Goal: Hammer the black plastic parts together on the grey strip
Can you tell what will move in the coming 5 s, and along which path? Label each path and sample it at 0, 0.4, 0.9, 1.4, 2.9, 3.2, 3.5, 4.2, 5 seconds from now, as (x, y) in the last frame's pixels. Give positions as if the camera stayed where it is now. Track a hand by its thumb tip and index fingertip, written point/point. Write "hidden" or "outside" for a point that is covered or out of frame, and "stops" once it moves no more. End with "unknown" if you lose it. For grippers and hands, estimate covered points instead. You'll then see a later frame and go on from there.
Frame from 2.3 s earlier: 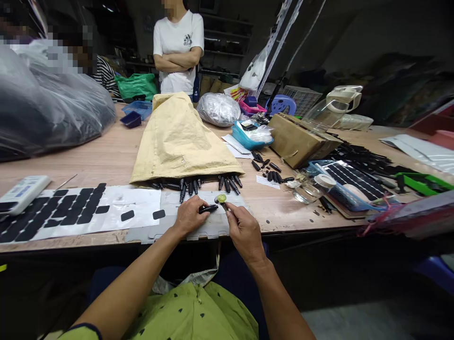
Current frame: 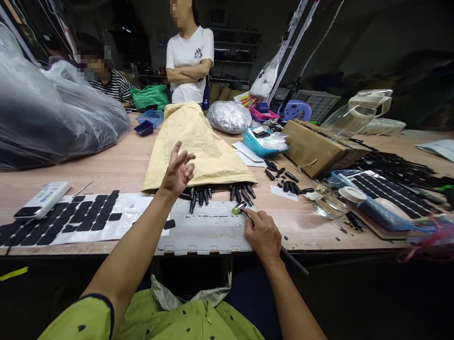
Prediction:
small hammer with yellow-green head: (248, 218) (248, 217) (248, 219) (249, 220) (240, 228) (245, 221) (244, 220) (245, 220) (239, 224)
black pen-shaped plastic part: hidden hidden hidden (190, 190) (215, 220) (215, 223) (214, 253) hidden hidden
black pen-shaped plastic part: (192, 203) (192, 203) (192, 203) (192, 203) (192, 203) (192, 203) (192, 203) (194, 201) (214, 220)
left hand: (189, 151)/(184, 142) (194, 122)/(187, 123) (196, 146)/(190, 153) (192, 194)/(189, 194) (214, 224)/(215, 219) (214, 226)/(215, 222) (212, 258)/(216, 252) (191, 205)/(190, 205) (212, 223)/(214, 219)
right hand: (251, 218)/(245, 210) (251, 218)/(245, 210) (251, 218)/(245, 210) (250, 218)/(245, 210) (240, 227)/(232, 216) (247, 219)/(240, 211) (245, 218)/(239, 211) (246, 218)/(239, 210) (240, 222)/(233, 212)

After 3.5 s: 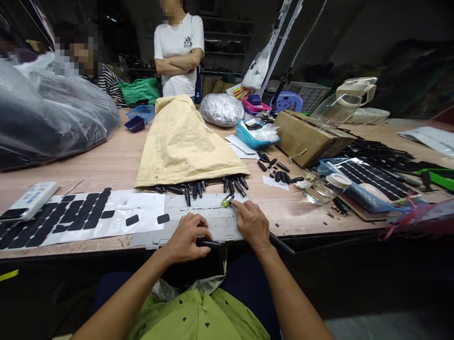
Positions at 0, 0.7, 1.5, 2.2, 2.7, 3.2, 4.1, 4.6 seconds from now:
small hammer with yellow-green head: (238, 211) (238, 210) (232, 215) (225, 219) (231, 205) stops
black pen-shaped plastic part: (187, 196) (187, 195) (207, 212) (204, 212) (208, 217) (205, 248) hidden hidden
black pen-shaped plastic part: hidden hidden (174, 190) (174, 190) (174, 190) (174, 190) (176, 189) (208, 210)
left hand: (207, 248)/(211, 242) (186, 199)/(184, 199) (207, 215)/(208, 211) (206, 215)/(208, 211) (207, 221)/(209, 217) (204, 256)/(210, 245) (175, 191)/(177, 190) (209, 212)/(208, 209)
right hand: (238, 209)/(233, 202) (239, 208)/(233, 201) (233, 212)/(226, 203) (225, 218)/(218, 208) (230, 203)/(224, 197) stops

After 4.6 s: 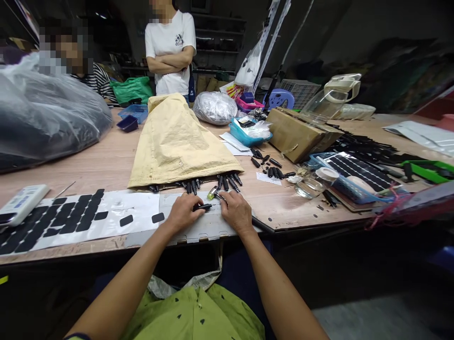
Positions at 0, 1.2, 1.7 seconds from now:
small hammer with yellow-green head: (225, 203) (216, 216) (225, 205)
right hand: (223, 199)/(219, 194) (216, 215)/(209, 205) (225, 202)/(220, 197)

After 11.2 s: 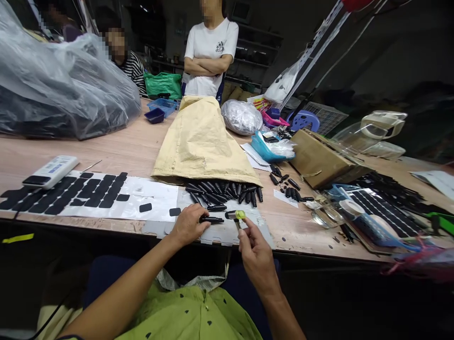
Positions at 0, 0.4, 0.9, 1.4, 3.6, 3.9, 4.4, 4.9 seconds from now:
small hammer with yellow-green head: (240, 232) (231, 233) (222, 234) (256, 231) (231, 244) (228, 239) (214, 240) hidden
black pen-shaped plastic part: hidden hidden hidden hidden (209, 218) (208, 218) (208, 219) (210, 230)
left hand: (208, 222)/(209, 219) (208, 222)/(210, 219) (208, 222)/(209, 220) (210, 231)/(210, 226) (207, 222)/(209, 217) (207, 221)/(209, 216) (207, 222)/(206, 218) (208, 235)/(208, 229)
right hand: (239, 234)/(238, 218) (230, 233)/(225, 221) (223, 232)/(218, 221) (256, 228)/(254, 223) (234, 265)/(236, 246) (229, 261)/(230, 241) (219, 262)/(220, 241) unknown

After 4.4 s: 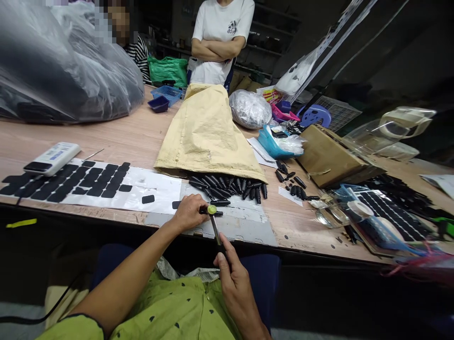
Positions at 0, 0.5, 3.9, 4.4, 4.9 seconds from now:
black pen-shaped plastic part: (211, 212) (213, 224) hidden hidden hidden
black pen-shaped plastic part: (221, 203) (221, 203) (221, 203) (208, 205) (206, 206)
left hand: (209, 216)/(209, 212) (210, 229)/(211, 223) (205, 209)/(209, 204) (203, 206)/(204, 204) (203, 209)/(206, 205)

